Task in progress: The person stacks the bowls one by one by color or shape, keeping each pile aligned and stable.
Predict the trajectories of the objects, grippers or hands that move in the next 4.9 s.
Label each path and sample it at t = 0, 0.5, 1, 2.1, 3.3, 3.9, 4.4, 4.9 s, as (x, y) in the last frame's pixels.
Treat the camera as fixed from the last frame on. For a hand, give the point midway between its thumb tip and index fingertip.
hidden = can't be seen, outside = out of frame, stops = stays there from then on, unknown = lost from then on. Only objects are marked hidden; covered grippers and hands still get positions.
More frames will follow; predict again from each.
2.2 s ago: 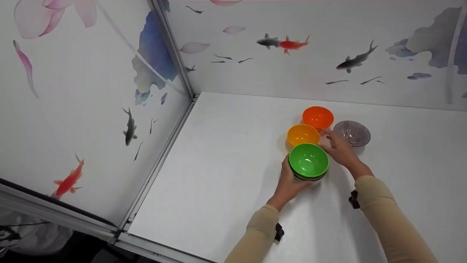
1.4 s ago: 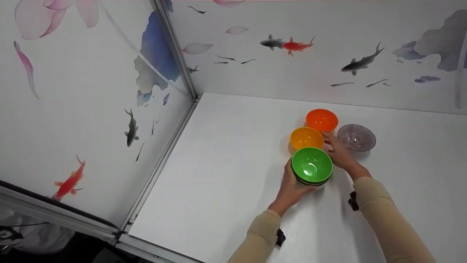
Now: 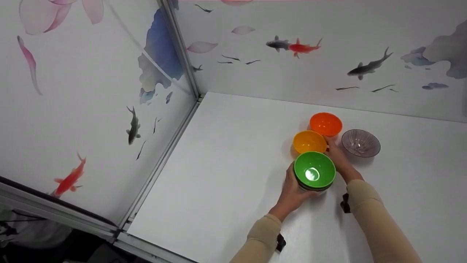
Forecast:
yellow plastic bowl: (309, 143) (308, 143) (307, 143) (331, 137) (330, 154) (326, 162) (320, 165) (317, 168)
right hand: (323, 145) (320, 146) (320, 145) (341, 142) (342, 158) (338, 165) (332, 169) (330, 172)

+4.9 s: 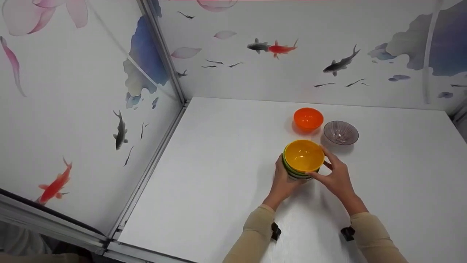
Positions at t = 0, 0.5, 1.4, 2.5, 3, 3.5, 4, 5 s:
right hand: (316, 159) (315, 160) (315, 160) (314, 159) (314, 160) (315, 156) (332, 138) (347, 133)

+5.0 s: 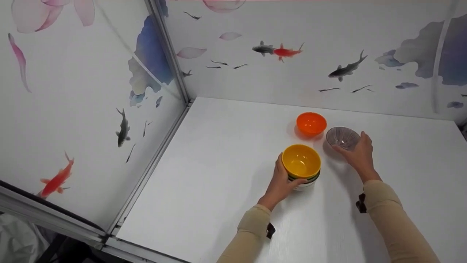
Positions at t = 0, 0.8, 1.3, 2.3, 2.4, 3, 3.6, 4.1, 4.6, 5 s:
ribbed translucent purple bowl: (342, 139) (342, 138) (339, 140) (335, 144) (334, 144) (334, 141) (332, 138) (328, 136) (322, 137) (317, 141)
right hand: (350, 140) (346, 141) (343, 141) (339, 144) (340, 144) (340, 141) (337, 137) (333, 135) (328, 135) (323, 140)

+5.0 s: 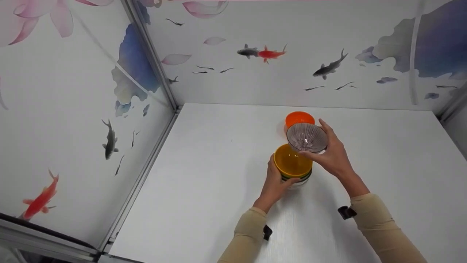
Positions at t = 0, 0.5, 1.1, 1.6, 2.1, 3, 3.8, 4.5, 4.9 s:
ribbed translucent purple bowl: (306, 139) (298, 150) (293, 158) stops
right hand: (312, 137) (304, 149) (298, 157) (308, 146) (317, 129) (307, 126) (303, 123) (308, 122) (311, 125)

